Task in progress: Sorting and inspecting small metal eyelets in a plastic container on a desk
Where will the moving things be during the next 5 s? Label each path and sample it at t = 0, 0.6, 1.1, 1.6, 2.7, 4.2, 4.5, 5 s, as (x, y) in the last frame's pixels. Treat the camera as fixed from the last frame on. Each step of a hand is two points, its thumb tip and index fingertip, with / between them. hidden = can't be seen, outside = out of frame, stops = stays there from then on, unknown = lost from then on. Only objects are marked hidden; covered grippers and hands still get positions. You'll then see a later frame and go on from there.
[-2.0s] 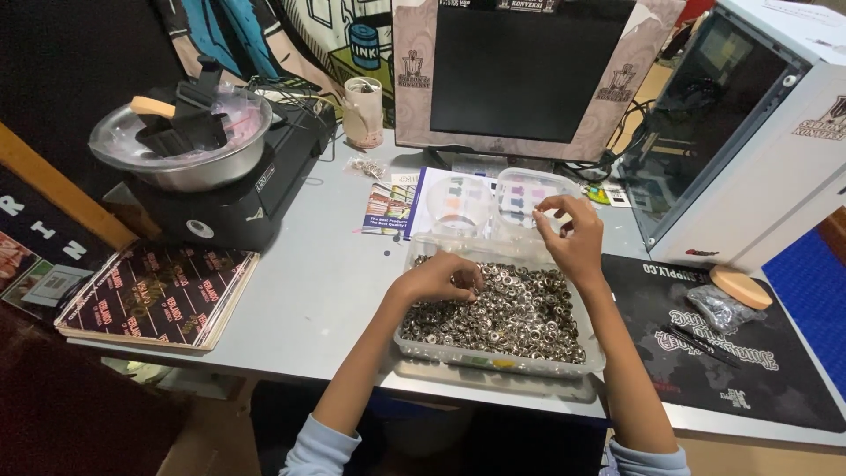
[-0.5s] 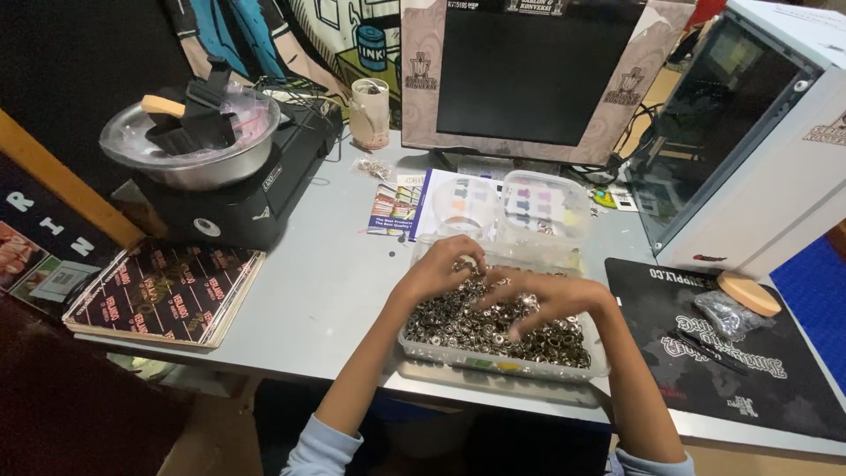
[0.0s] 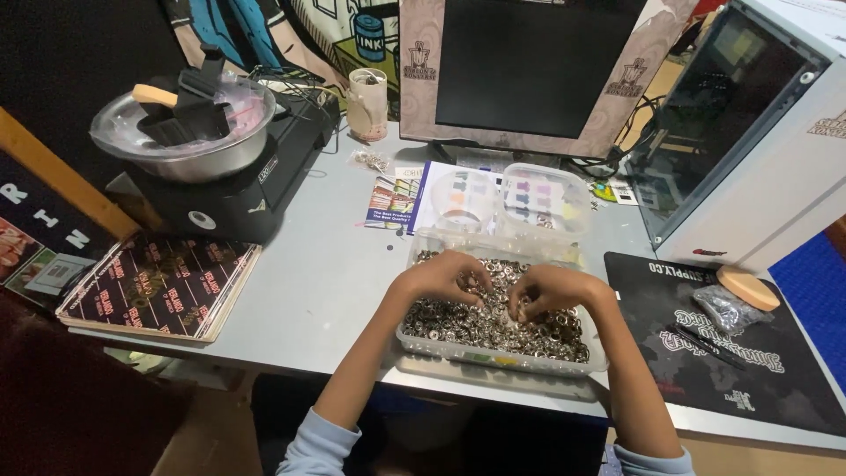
small metal eyelet: hidden (499, 262) (495, 272) (519, 257) hidden hidden hidden hidden
left hand: (481, 306)/(492, 292) (475, 274)/(482, 265) (491, 282)/(492, 275) (489, 284)/(490, 275) (485, 288)/(487, 278) (485, 271)/(489, 263) stops
right hand: (519, 325)/(513, 320) (506, 268)/(497, 260) (500, 275)/(494, 268) (521, 259)/(516, 254) (496, 302)/(491, 299) (499, 275)/(493, 266) stops

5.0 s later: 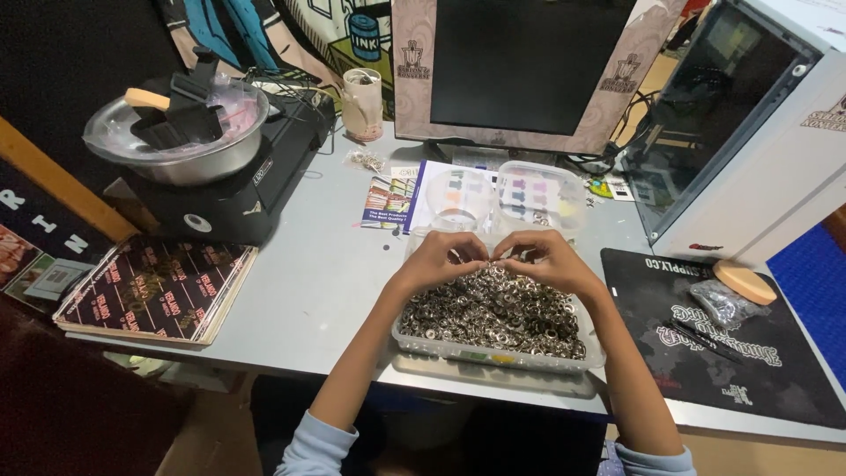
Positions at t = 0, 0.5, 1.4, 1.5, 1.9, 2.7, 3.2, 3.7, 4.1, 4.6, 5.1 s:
small metal eyelet: (490, 262) (506, 239) hidden hidden hidden hidden hidden hidden hidden hidden hidden
small metal eyelet: hidden hidden hidden hidden (493, 295) (490, 272) (488, 279) (508, 247) (527, 224) hidden hidden
left hand: (485, 270)/(487, 256) (485, 276)/(488, 258) (475, 302)/(482, 285) (475, 309)/(483, 292) (488, 305)/(493, 290) (482, 277)/(481, 269) (483, 293)/(480, 285) (487, 301)/(488, 292) (484, 312)/(486, 304) (485, 312)/(488, 303) (489, 300)/(491, 288)
right hand: (496, 267)/(490, 258) (510, 242)/(504, 234) (502, 314)/(489, 283) (509, 319)/(488, 293) (495, 302)/(487, 293) (493, 282)/(490, 266) (492, 282)/(488, 277) (506, 252)/(506, 243) (528, 234)/(526, 221) (509, 293)/(503, 287) (495, 284)/(495, 281)

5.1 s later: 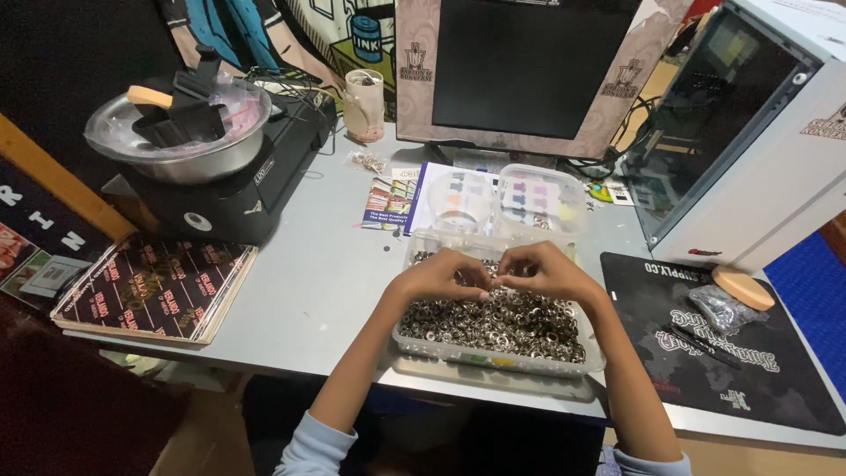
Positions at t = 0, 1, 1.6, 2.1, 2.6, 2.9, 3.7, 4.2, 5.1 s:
left hand: (489, 301)/(491, 290) (484, 292)/(487, 279) (489, 338)/(445, 294) (497, 346)/(468, 293) (470, 279)/(473, 258) (474, 272)/(481, 265) (482, 282)/(486, 268) (483, 285)/(486, 272) (491, 297)/(495, 294)
right hand: (496, 286)/(495, 283) (516, 252)/(507, 247) (518, 337)/(524, 322) (481, 315)/(481, 290) (493, 269)/(495, 262) (503, 266)/(500, 255) (502, 292)/(494, 284) (503, 279)/(495, 273) (497, 291)/(496, 284)

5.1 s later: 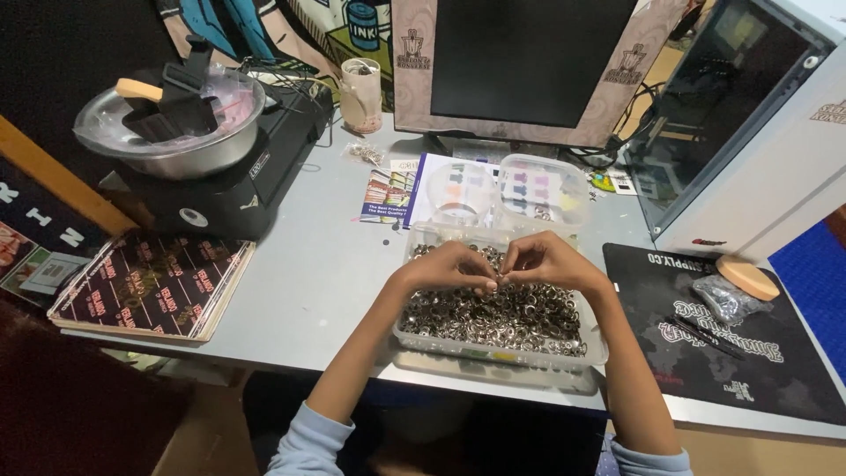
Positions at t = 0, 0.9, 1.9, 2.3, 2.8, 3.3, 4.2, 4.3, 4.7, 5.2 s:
small metal eyelet: (500, 279) (499, 277) (512, 233) (540, 206) hidden hidden hidden hidden hidden hidden
left hand: (493, 291)/(497, 287) (493, 282)/(498, 280) (489, 270)/(486, 261) (490, 265)/(492, 252) (486, 267)/(489, 256) (478, 269)/(482, 258) (477, 309)/(480, 291) (471, 295)/(470, 283) (483, 267)/(489, 265) (483, 273)/(490, 265)
right hand: (499, 285)/(498, 277) (500, 287)/(493, 271) (513, 241)/(510, 226) (540, 211)/(542, 190) (497, 275)/(487, 266) (524, 224)/(525, 207) (501, 303)/(498, 287) (508, 286)/(504, 273) (506, 257)/(500, 246) (502, 263)/(497, 255)

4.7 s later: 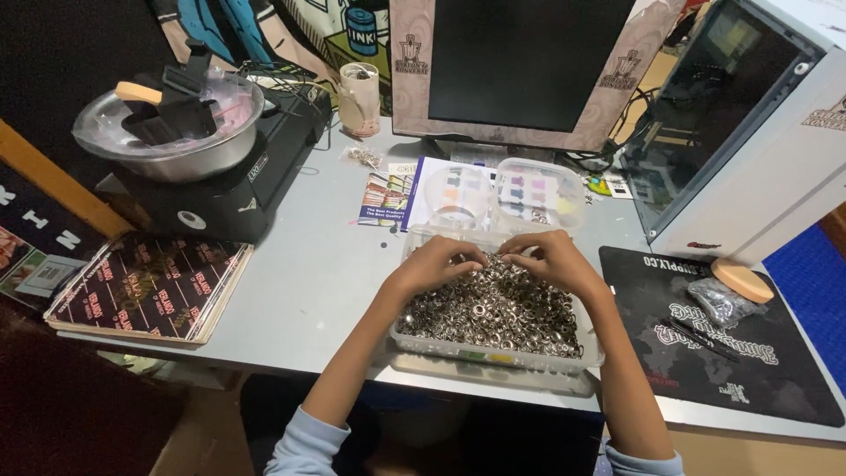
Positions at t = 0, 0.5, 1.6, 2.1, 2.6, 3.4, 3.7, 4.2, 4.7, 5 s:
left hand: (480, 269)/(486, 268) (481, 276)/(487, 268) (481, 276)/(490, 263) (489, 282)/(500, 266) (490, 282)/(497, 265) (485, 288)/(489, 276) (485, 290)/(491, 279) (477, 309)/(489, 291) (471, 305)/(487, 290) (478, 287)/(488, 274)
right hand: (503, 260)/(497, 248) (500, 265)/(495, 258) (525, 232)/(522, 221) (503, 262)/(497, 254) (517, 247)/(507, 239) (531, 232)/(523, 228) (504, 285)/(494, 277) (506, 295)/(502, 291) (526, 237)/(524, 228) (551, 218)/(544, 211)

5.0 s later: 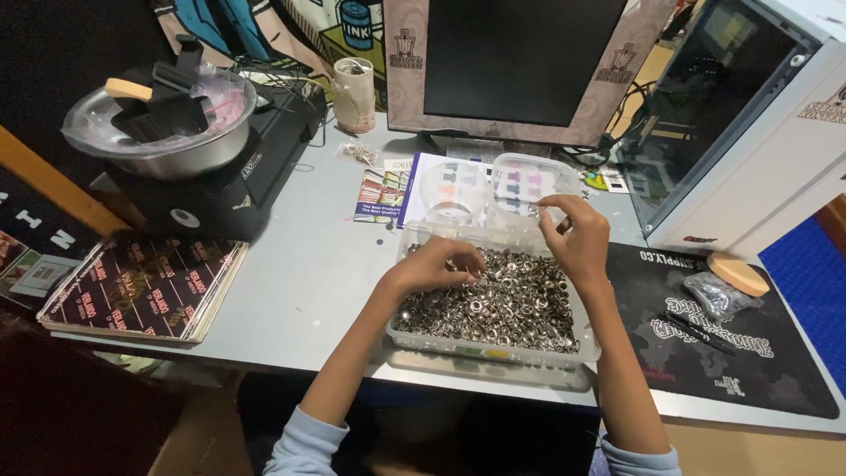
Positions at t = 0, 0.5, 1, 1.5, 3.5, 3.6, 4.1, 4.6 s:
small metal eyelet: hidden hidden hidden hidden (511, 274) (512, 274) (501, 260) (499, 258)
left hand: (475, 283)/(485, 270) (469, 256)/(476, 243) stops
right hand: (548, 213)/(540, 207) (482, 310)/(471, 296) (481, 339)/(476, 336) (526, 282)/(515, 276) (512, 276)/(503, 271) (514, 276)/(503, 272) (508, 268)/(498, 259) (501, 265)/(496, 257)

